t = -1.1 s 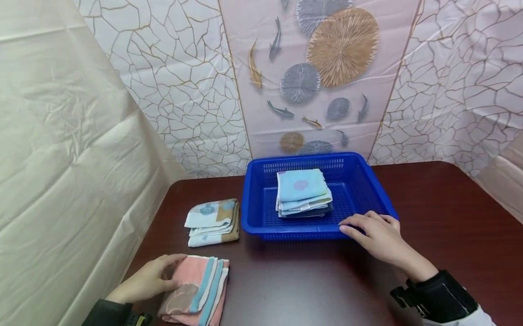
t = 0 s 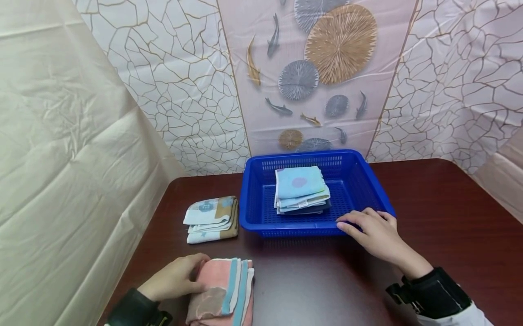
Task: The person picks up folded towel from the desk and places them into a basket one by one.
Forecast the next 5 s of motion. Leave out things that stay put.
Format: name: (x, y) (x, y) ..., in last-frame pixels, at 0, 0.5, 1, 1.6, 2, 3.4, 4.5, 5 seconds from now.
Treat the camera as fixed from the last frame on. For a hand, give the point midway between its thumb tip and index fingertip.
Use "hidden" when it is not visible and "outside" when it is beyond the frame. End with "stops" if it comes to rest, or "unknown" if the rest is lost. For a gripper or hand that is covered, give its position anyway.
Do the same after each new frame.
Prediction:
pink folded towel with blue stripes: (221, 291) (245, 292) (273, 293) (303, 294) (303, 294) (302, 293) (301, 292) (306, 293)
left hand: (217, 272) (238, 273) (262, 274) (290, 275) (287, 272) (272, 285) (286, 297) (293, 298)
right hand: (341, 222) (341, 222) (342, 223) (342, 223) (346, 220) (351, 284) (331, 286) (325, 286)

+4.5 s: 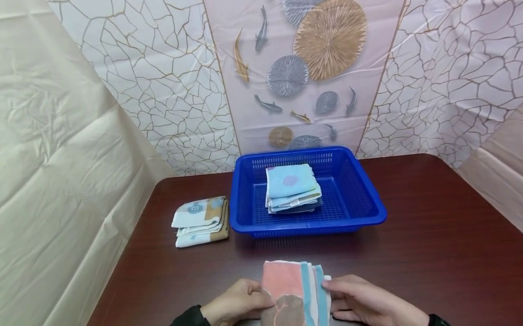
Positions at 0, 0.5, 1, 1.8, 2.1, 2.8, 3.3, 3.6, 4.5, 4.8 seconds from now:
pink folded towel with blue stripes: (295, 293) (299, 295) (302, 292) (303, 295) (302, 296) (304, 283) (306, 262) (306, 235) (300, 170) (296, 161)
left hand: (280, 299) (287, 300) (293, 297) (288, 304) (289, 305) (284, 281) (285, 257) (284, 233) (285, 172) (283, 163)
right hand: (325, 286) (319, 286) (317, 287) (318, 292) (318, 290) (318, 265) (323, 242) (325, 216) (314, 159) (308, 151)

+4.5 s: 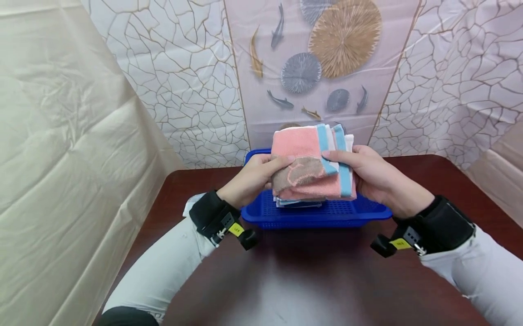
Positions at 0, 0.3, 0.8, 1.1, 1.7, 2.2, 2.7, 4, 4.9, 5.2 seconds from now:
pink folded towel with blue stripes: (313, 163) (309, 156) (299, 143) (298, 144) (299, 161) (299, 167) stops
left hand: (298, 165) (295, 157) (291, 145) (289, 145) (293, 161) (292, 169) (285, 168) (207, 197) (202, 198) (212, 196)
right hand: (326, 153) (320, 146) (312, 136) (309, 137) (313, 157) (317, 163) (329, 159) (346, 183) (349, 216) (349, 216)

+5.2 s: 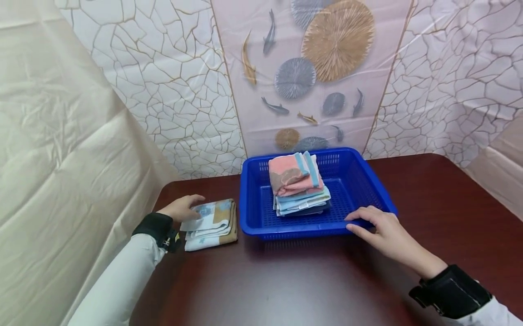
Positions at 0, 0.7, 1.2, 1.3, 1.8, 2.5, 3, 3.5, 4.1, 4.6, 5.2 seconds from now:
white and tan folded towel: (211, 225) (220, 233) (223, 245) (224, 248) (226, 264) (241, 296) (263, 298) (291, 292) (309, 289) (304, 287) (304, 287)
left hand: (209, 206) (221, 219) (225, 229) (225, 232) (229, 244) (244, 268) (264, 271) (291, 270) (307, 268) (281, 256) (263, 268)
right hand: (351, 222) (351, 222) (351, 222) (350, 222) (350, 221) (350, 221) (350, 221) (350, 221) (349, 221) (365, 204) (387, 239)

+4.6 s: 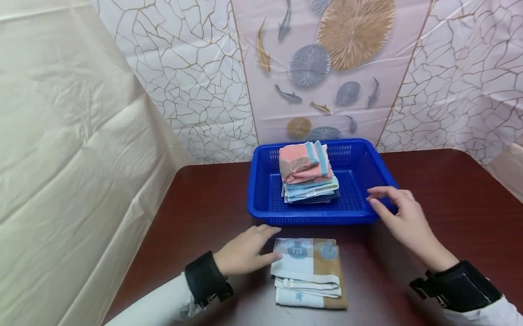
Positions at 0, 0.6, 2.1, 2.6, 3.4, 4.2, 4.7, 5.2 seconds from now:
white and tan folded towel: (308, 273) (308, 273) (304, 270) (305, 272) (306, 267) (307, 270) (311, 261) (312, 230)
left hand: (286, 241) (269, 252) (284, 259) (292, 262) (300, 258) (297, 260) (292, 253) (288, 220)
right hand: (373, 196) (395, 232) (336, 261) (333, 265) (332, 261) (335, 260) (338, 241) (343, 210)

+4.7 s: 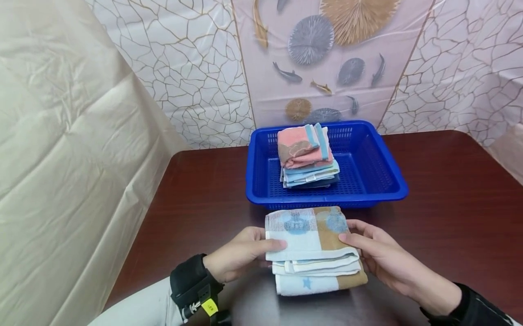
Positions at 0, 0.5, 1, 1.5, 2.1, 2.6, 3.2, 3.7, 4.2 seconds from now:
white and tan folded towel: (314, 250) (315, 219) (315, 192) (317, 156) (308, 129) (301, 116) (300, 132) (309, 141) (310, 146)
left hand: (294, 243) (290, 209) (287, 184) (291, 151) (287, 123) (285, 111) (288, 132) (293, 143) (295, 148)
right hand: (341, 229) (348, 198) (351, 173) (352, 139) (336, 114) (329, 102) (325, 118) (332, 133) (333, 139)

